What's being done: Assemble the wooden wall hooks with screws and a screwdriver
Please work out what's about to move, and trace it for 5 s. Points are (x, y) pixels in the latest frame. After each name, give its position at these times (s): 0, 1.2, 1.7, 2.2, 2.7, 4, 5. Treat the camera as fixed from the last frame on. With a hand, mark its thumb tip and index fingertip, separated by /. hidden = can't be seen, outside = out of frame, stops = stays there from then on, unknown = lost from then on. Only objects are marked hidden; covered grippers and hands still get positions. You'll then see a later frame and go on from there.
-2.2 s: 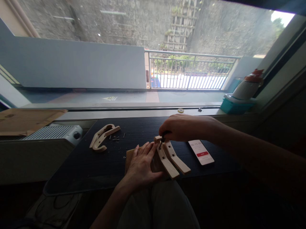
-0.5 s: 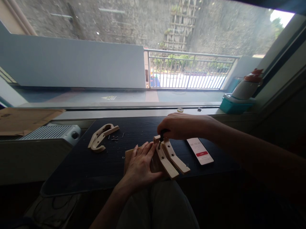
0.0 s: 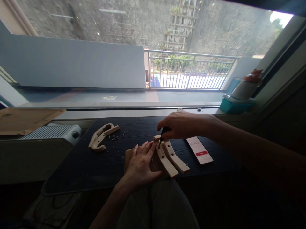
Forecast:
left hand: (164, 172)/(157, 143) (164, 174)/(158, 144) (165, 175)/(158, 145) (165, 179)/(160, 146) stops
right hand: (164, 138)/(159, 134) (158, 133)/(159, 133) (157, 133)/(158, 133) (157, 130)/(162, 130) (156, 133)/(158, 132) (160, 135)/(161, 133) (161, 134)/(161, 134)

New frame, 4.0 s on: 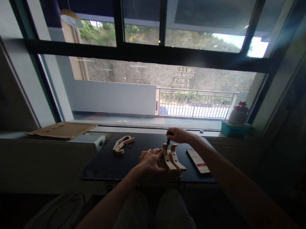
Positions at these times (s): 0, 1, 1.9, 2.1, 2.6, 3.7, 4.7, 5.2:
small black-handled screwdriver: (168, 142) (169, 141) (168, 141) (169, 142) (169, 142) (168, 143) (170, 142) (178, 148)
right hand: (167, 138)/(167, 138) (168, 137)/(167, 138) (166, 136)/(167, 138) (166, 137)/(167, 137) (167, 137)/(167, 138) (166, 137)/(168, 140) (170, 135)/(172, 139) (177, 145)/(177, 147)

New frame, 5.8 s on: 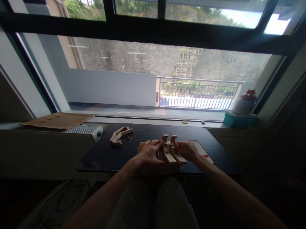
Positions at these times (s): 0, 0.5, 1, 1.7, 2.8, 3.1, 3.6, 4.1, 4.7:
small black-handled screwdriver: (174, 146) (174, 145) (178, 140) (168, 137) stops
right hand: (174, 143)/(177, 151) (175, 143)/(177, 150) (180, 141)/(179, 139) (166, 138)/(168, 137) (167, 134)/(165, 134) (168, 134)/(167, 134) (168, 133)/(166, 134) (165, 132)/(164, 131) (164, 131)/(166, 132)

